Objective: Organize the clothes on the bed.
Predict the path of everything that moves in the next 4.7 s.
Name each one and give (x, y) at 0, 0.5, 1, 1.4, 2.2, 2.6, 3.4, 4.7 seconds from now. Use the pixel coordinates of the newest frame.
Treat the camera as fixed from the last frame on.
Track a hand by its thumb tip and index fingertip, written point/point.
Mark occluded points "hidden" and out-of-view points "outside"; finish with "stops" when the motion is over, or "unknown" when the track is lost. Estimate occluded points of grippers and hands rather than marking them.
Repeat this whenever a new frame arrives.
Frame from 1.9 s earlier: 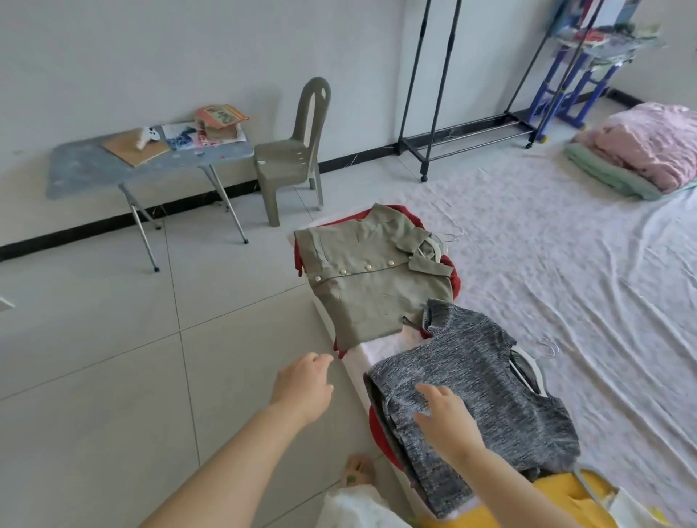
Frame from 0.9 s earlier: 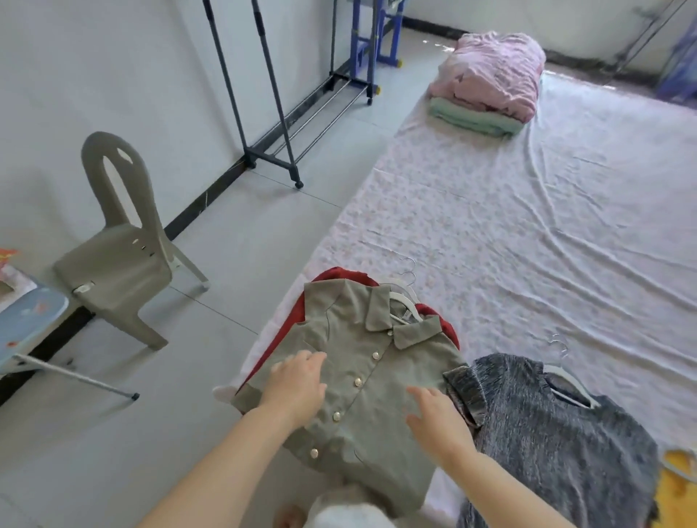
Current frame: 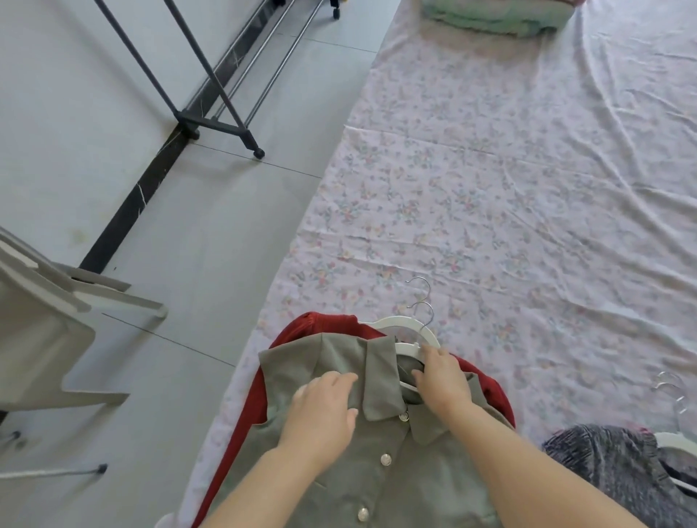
olive green button-up shirt on hanger: (376, 463) (374, 484) outside outside outside outside outside outside
left hand: (357, 394)/(358, 357) (360, 414)/(363, 365) outside unknown
right hand: (415, 367)/(422, 344) (425, 404)/(419, 400) outside unknown

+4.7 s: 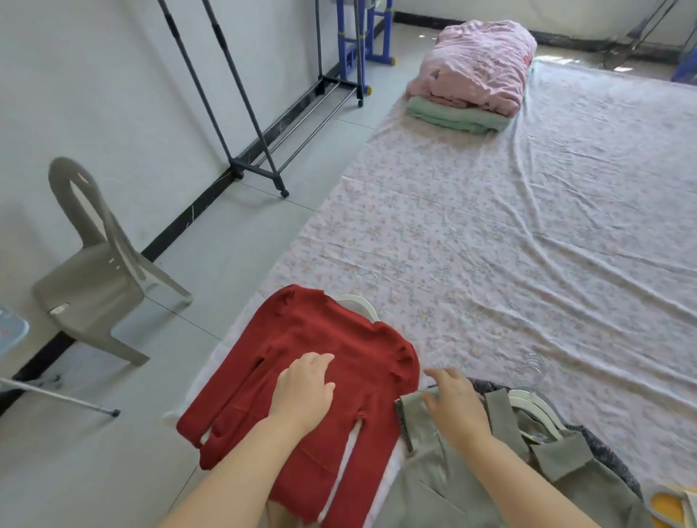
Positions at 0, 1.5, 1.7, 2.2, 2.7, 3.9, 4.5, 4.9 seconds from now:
dark red sweater on hanger: (316, 392) (324, 384) (323, 386) (301, 402) (286, 520) outside outside outside
left hand: (335, 375)/(334, 344) (311, 319)/(315, 299) (316, 326)/(317, 301) (275, 337)/(289, 333) outside unknown
right hand: (425, 385)/(425, 362) (363, 311)/(365, 306) (350, 327)/(349, 324) (317, 364)/(316, 359) outside unknown

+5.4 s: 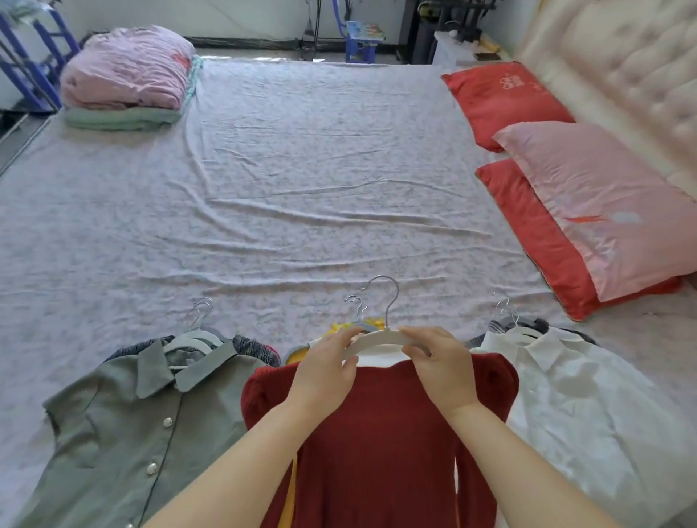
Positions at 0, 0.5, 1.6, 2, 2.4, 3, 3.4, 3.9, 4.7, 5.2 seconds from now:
olive green button-up shirt on hanger: (153, 446) (153, 446) (153, 446) (153, 446) (153, 446) (150, 421) (149, 429) outside hidden outside
dark red sweater on hanger: (376, 446) (371, 435) (393, 393) stops
gray knit top bunched with a red garment on hangers: (251, 348) (251, 348) (251, 348) (251, 348) (251, 348) (253, 355) (252, 361) (146, 369) outside outside
left hand: (353, 352)/(365, 323) (344, 337)/(343, 313) (162, 371)/(170, 346) (124, 363)/(132, 341) (146, 361)/(152, 340) (163, 344)/(163, 321) (162, 358)/(168, 345) outside/(1, 374) outside outside
right hand: (407, 349)/(397, 327) (385, 335)/(383, 315) (246, 374)/(247, 358) (188, 360)/(197, 346) (190, 345)/(210, 329) (188, 356)/(196, 332) (186, 363)/(193, 345) (37, 401)/(40, 367) outside outside

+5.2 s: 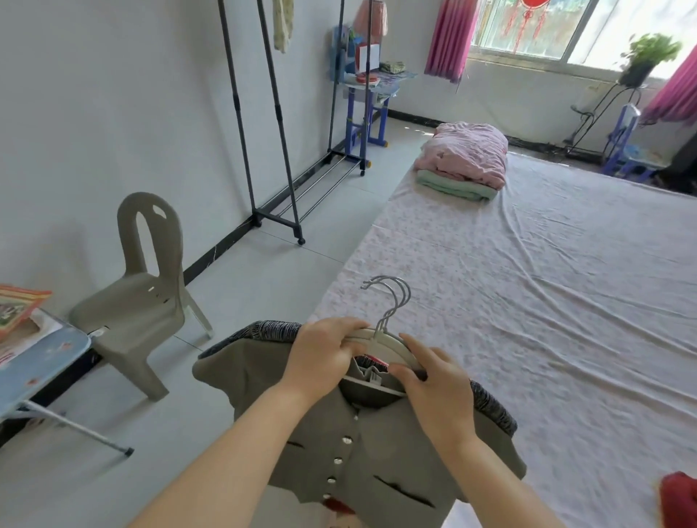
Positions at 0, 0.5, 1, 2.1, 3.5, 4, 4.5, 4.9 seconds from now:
olive green button-up shirt on hanger: (348, 441) (352, 387) (350, 396) (353, 378) stops
gray knit top bunched with a red garment on hangers: (492, 407) (452, 345) (424, 338) stops
left hand: (360, 344)/(367, 319) (369, 293)/(374, 283) (365, 303)/(368, 295) (486, 442)/(504, 427) outside outside outside outside
right hand: (390, 363)/(396, 334) (387, 303)/(391, 289) (383, 327)/(388, 317) outside outside outside outside outside

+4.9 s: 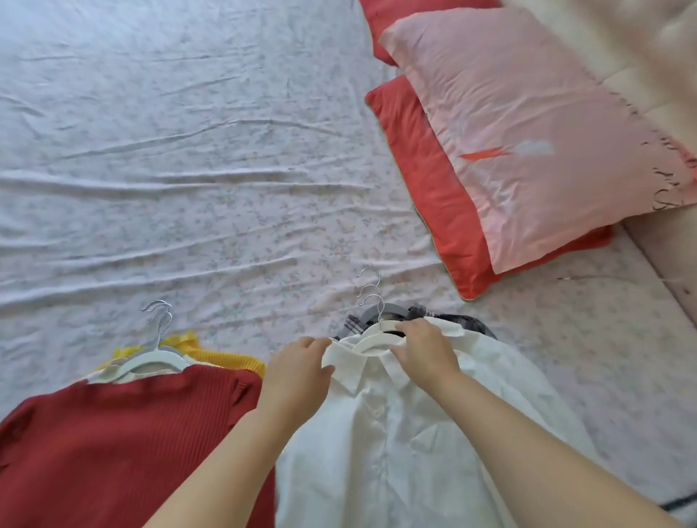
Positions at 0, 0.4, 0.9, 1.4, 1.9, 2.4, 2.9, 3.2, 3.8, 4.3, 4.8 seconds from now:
bunch of white and plaid shirts on hangers: (403, 441) (397, 427) (394, 413) (404, 415) (426, 441) (502, 482) hidden hidden hidden hidden hidden
left hand: (333, 357)/(333, 330) (339, 355)/(337, 332) (344, 325)/(335, 306) (361, 343)/(348, 314) (380, 355)/(375, 318) (457, 348)/(475, 275) unknown
right hand: (391, 340)/(395, 323) (374, 342)/(383, 316) (371, 323)/(379, 300) (390, 331)/(389, 296) (437, 338)/(441, 292) (634, 333)/(675, 200) unknown

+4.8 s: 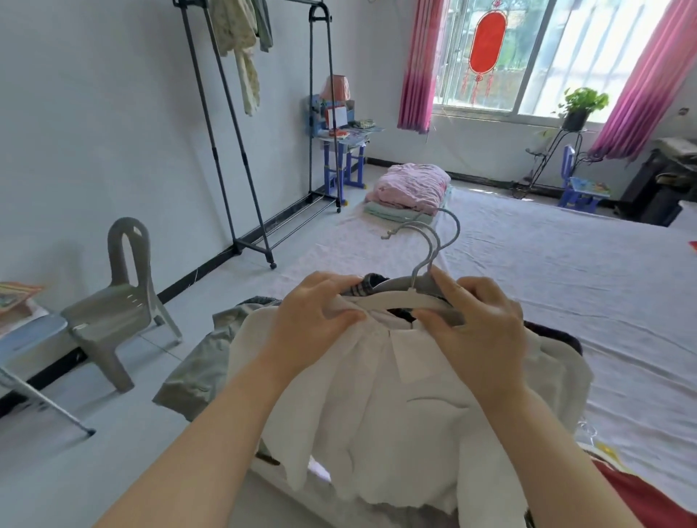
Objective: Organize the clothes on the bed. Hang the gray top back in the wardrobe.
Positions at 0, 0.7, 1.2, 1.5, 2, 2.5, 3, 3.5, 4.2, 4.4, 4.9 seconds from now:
olive green button-up shirt on hanger: (207, 365) (207, 365) (207, 365) (207, 365) (207, 365) (207, 365) (207, 365) (207, 365) (259, 358) (248, 335) (172, 295)
bunch of white and plaid shirts on hangers: (392, 403) (257, 467) (340, 462) (391, 415) (394, 432) (391, 416) (391, 416) (391, 416) (391, 416) (391, 416) hidden
left hand: (362, 312)/(361, 276) (206, 327)/(215, 280) (318, 353)/(329, 327) (390, 323)/(395, 310) (395, 334)/(396, 320) (359, 336)/(361, 328) (281, 310)/(286, 303) (256, 300)/(262, 294) (255, 297)/(260, 289) (250, 278)/(256, 270) (134, 241)/(134, 232)
right hand: (419, 312)/(432, 270) (249, 350)/(279, 291) (361, 367)/(375, 334) (422, 325)/(432, 312) (424, 353)/(435, 344) (395, 364)/(403, 356) (320, 328)/(331, 321) (278, 309)/(282, 304) (283, 303)/(281, 294) (257, 286)/(255, 277) (154, 230)/(148, 224)

